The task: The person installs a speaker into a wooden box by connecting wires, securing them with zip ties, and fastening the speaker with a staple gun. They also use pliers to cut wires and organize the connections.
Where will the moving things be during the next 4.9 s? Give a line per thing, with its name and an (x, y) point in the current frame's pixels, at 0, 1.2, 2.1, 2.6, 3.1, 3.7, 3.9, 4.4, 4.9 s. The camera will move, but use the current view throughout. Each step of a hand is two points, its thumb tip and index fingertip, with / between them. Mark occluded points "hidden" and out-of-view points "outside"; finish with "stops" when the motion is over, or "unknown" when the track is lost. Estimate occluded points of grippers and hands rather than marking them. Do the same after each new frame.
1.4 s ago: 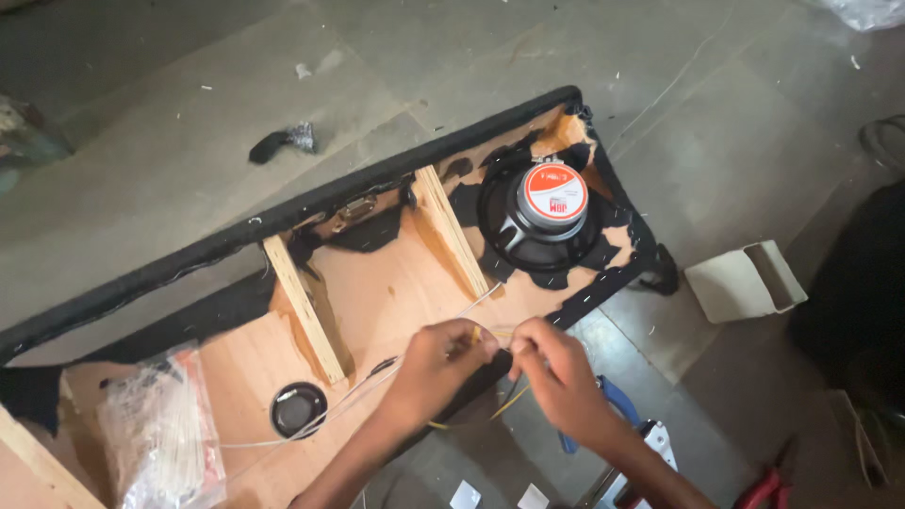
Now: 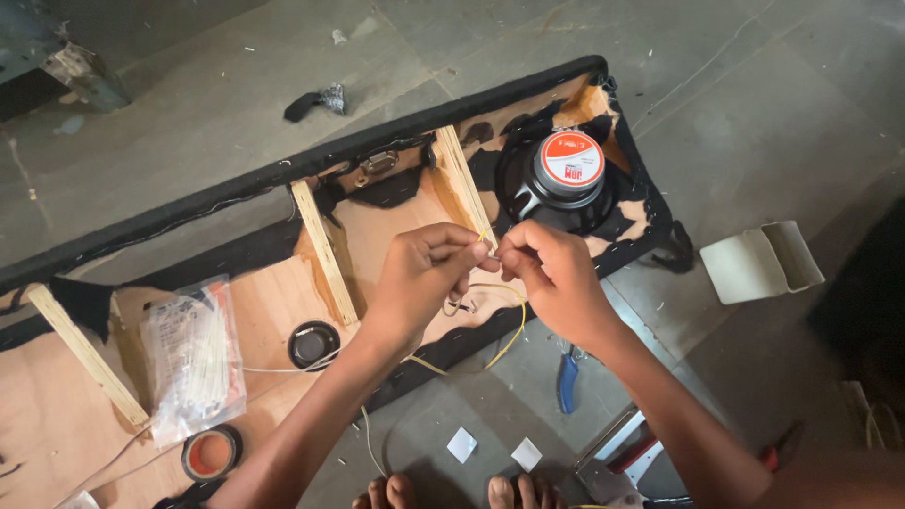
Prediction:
yellow and white wires: (498, 269) (449, 266) (418, 258) (394, 242) (426, 249) (510, 192) (520, 139) (489, 102) (492, 101)
left hand: (482, 249)/(486, 250) (374, 324)/(362, 347) (318, 401)/(323, 388) (308, 398)/(318, 387) (371, 300)/(361, 304) (493, 232)/(486, 229) (503, 165)/(497, 148) (499, 161)/(506, 155) (503, 137)/(503, 148)
right hand: (505, 251)/(508, 257) (662, 116)/(666, 110) (571, 91)/(571, 91) (566, 104)/(557, 105) (563, 111)/(558, 111) (567, 102)/(562, 100) (564, 98)/(560, 99) (558, 103)/(559, 103) (566, 112)/(565, 110)

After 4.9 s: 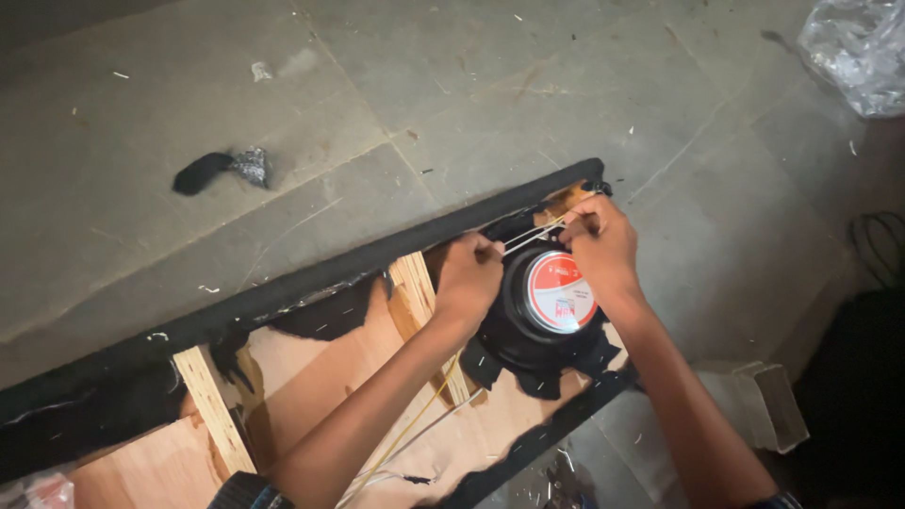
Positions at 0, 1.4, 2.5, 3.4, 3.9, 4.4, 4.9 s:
yellow and white wires: (509, 249) (491, 241) (429, 354) (413, 495) stops
clear bag of zip ties: (35, 491) (35, 491) (35, 491) (35, 491) (35, 491) outside outside
left hand: (497, 245)/(494, 254) (488, 242)/(491, 241) (494, 237)/(488, 231) outside outside outside outside
right hand: (572, 221)/(571, 218) (550, 504)/(543, 484) outside outside outside outside outside

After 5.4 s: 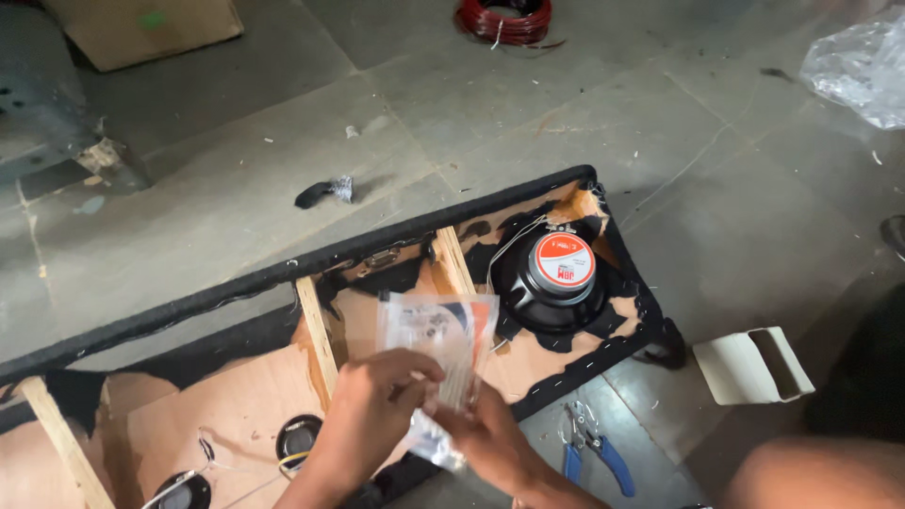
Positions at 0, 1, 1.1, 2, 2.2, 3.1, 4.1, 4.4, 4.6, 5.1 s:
yellow and white wires: (491, 283) (491, 283) (491, 283) (491, 283) (491, 283) (526, 242) (520, 259) (530, 254) stops
clear bag of zip ties: (438, 361) (394, 365) (391, 364) (269, 431) (266, 387) stops
white zip tie: hidden (366, 382) (334, 340) (211, 435) (214, 417) (620, 197) (578, 206) (601, 215) (608, 215) (550, 197)
left hand: (424, 391)/(430, 379) (347, 384)/(359, 376) (325, 373)/(336, 366) (233, 432)/(232, 430) (249, 412)/(242, 411) (537, 225)/(535, 228) (521, 241)/(522, 236) (525, 229)/(528, 223) (520, 236)/(531, 224) (521, 231)/(523, 224)
right hand: (426, 410)/(423, 393) (396, 385)/(394, 373) (392, 381)/(385, 369) (276, 460)/(292, 425) (335, 446)/(347, 414) (639, 204)/(633, 201) (607, 204)/(602, 198) (624, 205)/(620, 200) (638, 210)/(635, 202) (565, 187)/(562, 183)

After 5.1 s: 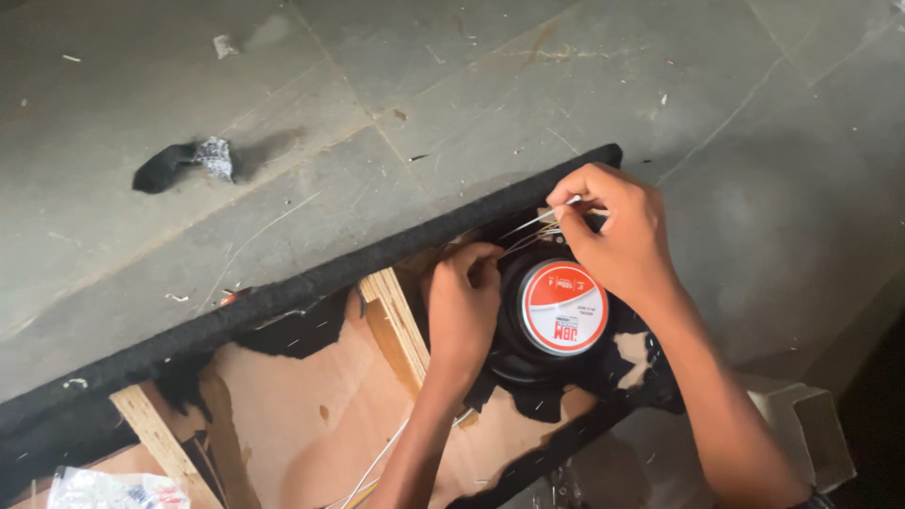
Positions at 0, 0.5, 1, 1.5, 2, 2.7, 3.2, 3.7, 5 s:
yellow and white wires: (505, 253) (504, 255) (497, 257) (486, 269) (499, 261) (499, 261) (427, 402) (426, 405) (426, 413)
white zip tie: (542, 218) (534, 225) (522, 236) (522, 239) (522, 236) (520, 240) (516, 237) (515, 241) (509, 252)
left hand: (493, 261)/(497, 249) (492, 260)/(496, 247) (491, 261)/(493, 248) (491, 280)/(501, 251) (492, 277)/(505, 259) (504, 277)/(507, 262) (497, 254)/(502, 248) stops
right hand: (567, 204)/(563, 197) (549, 213)/(537, 209) (544, 224)/(531, 220) (541, 222)/(529, 216) (527, 234)/(520, 225) (522, 238)/(518, 234) (528, 238)/(511, 228) (521, 246)/(517, 237) (520, 244)/(518, 236)

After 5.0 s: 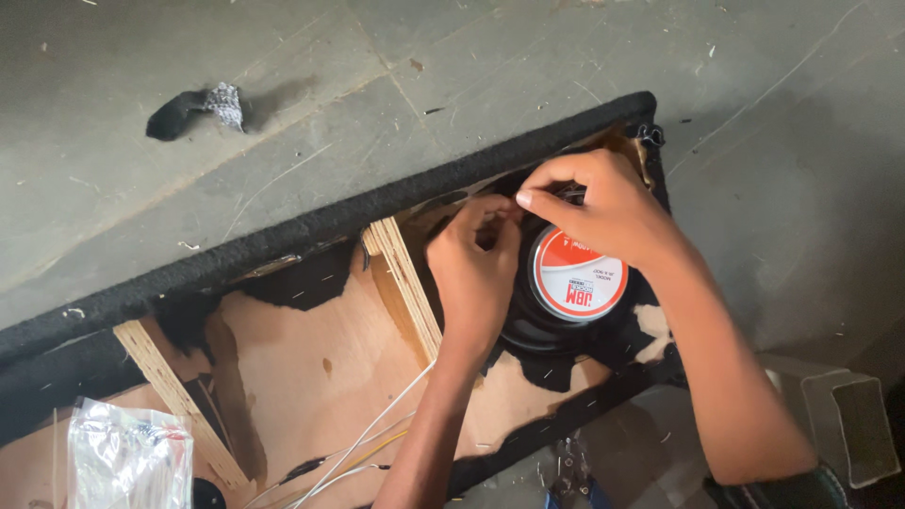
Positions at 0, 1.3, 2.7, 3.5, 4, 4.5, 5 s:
yellow and white wires: (424, 375) (519, 212) (523, 214) (427, 357) (397, 388) (471, 335) (465, 332)
white zip tie: (516, 209) (518, 185) (521, 188) (498, 203) (499, 206) (507, 203) (508, 208)
left hand: (510, 214)/(507, 201) (505, 215)/(505, 212) (507, 213)/(506, 211) (499, 205)/(499, 195) (488, 204)/(493, 217) (494, 208)/(508, 208) (509, 212)/(516, 202)
right hand: (529, 201)/(527, 194) (628, 183)/(621, 161) (591, 183)/(593, 165) (506, 185)/(508, 184) (527, 189)/(513, 192) (518, 189)/(515, 199) (522, 187)/(509, 200)

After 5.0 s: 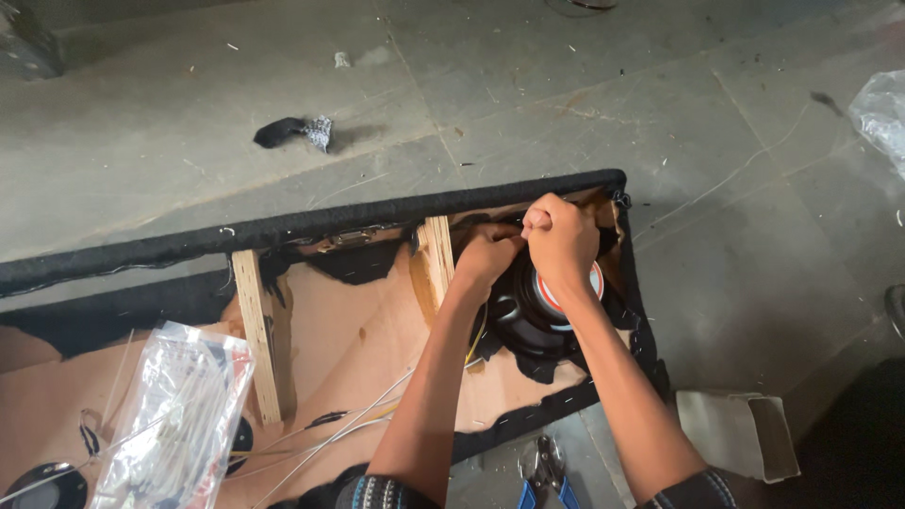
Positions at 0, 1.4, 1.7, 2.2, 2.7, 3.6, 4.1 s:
yellow and white wires: (477, 334) (420, 365) (528, 239) (531, 238) (515, 242) (435, 357) (431, 360)
white zip tie: (525, 233) hidden (525, 211) (523, 216) (517, 218) (511, 208) (509, 213)
blue-handled pliers: (544, 479) (544, 479) (544, 479) (537, 479) outside (565, 222) (552, 222)
left hand: (523, 239)/(526, 236) (516, 226)/(517, 235) (516, 229)/(524, 229) (521, 233)/(519, 235) (495, 236)/(492, 224) (513, 211)/(511, 215) (511, 213)/(511, 220)
right hand: (540, 213)/(530, 222) (540, 212)/(524, 212) (622, 243)/(621, 231) outside/(558, 467) outside/(542, 472) (586, 258)/(549, 222) (574, 248)/(541, 216)

